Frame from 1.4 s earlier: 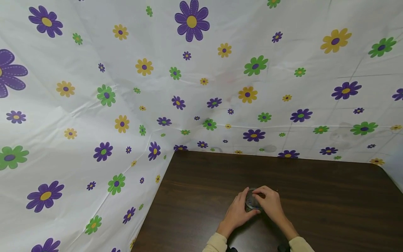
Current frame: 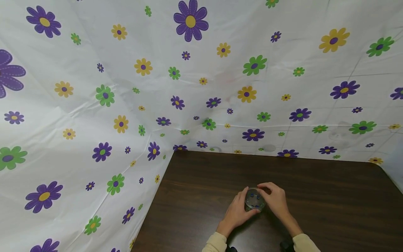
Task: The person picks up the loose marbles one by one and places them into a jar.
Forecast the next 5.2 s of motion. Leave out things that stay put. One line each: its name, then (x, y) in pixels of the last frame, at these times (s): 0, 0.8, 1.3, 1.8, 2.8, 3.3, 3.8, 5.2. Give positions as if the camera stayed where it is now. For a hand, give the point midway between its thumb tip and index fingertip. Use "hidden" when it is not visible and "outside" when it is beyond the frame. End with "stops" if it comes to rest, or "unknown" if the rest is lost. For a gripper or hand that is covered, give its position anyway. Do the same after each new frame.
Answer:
right hand: (262, 189) (273, 185) (277, 183) (279, 183) (280, 184) (280, 185) (279, 188) (280, 189)

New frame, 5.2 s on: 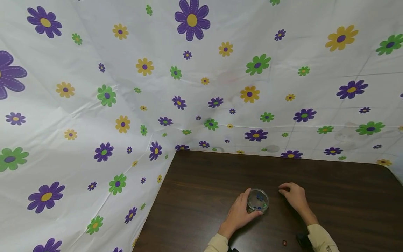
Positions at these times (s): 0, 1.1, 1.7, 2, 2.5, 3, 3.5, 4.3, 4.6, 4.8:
dark glass marble: (280, 190) (268, 186) (260, 193) (258, 194) hidden hidden hidden hidden hidden hidden
right hand: (283, 191) (271, 187) (263, 194) (261, 196) (261, 196) (262, 194) (264, 193) (267, 195) (269, 195) (272, 196)

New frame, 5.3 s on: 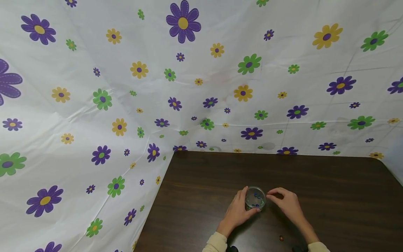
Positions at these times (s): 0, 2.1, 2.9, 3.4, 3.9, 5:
reddish-brown marble: (281, 238) hidden (273, 198) (269, 194) (260, 192) (256, 192)
right hand: (271, 196) (278, 223) (275, 199) (272, 195) (263, 194) (260, 195)

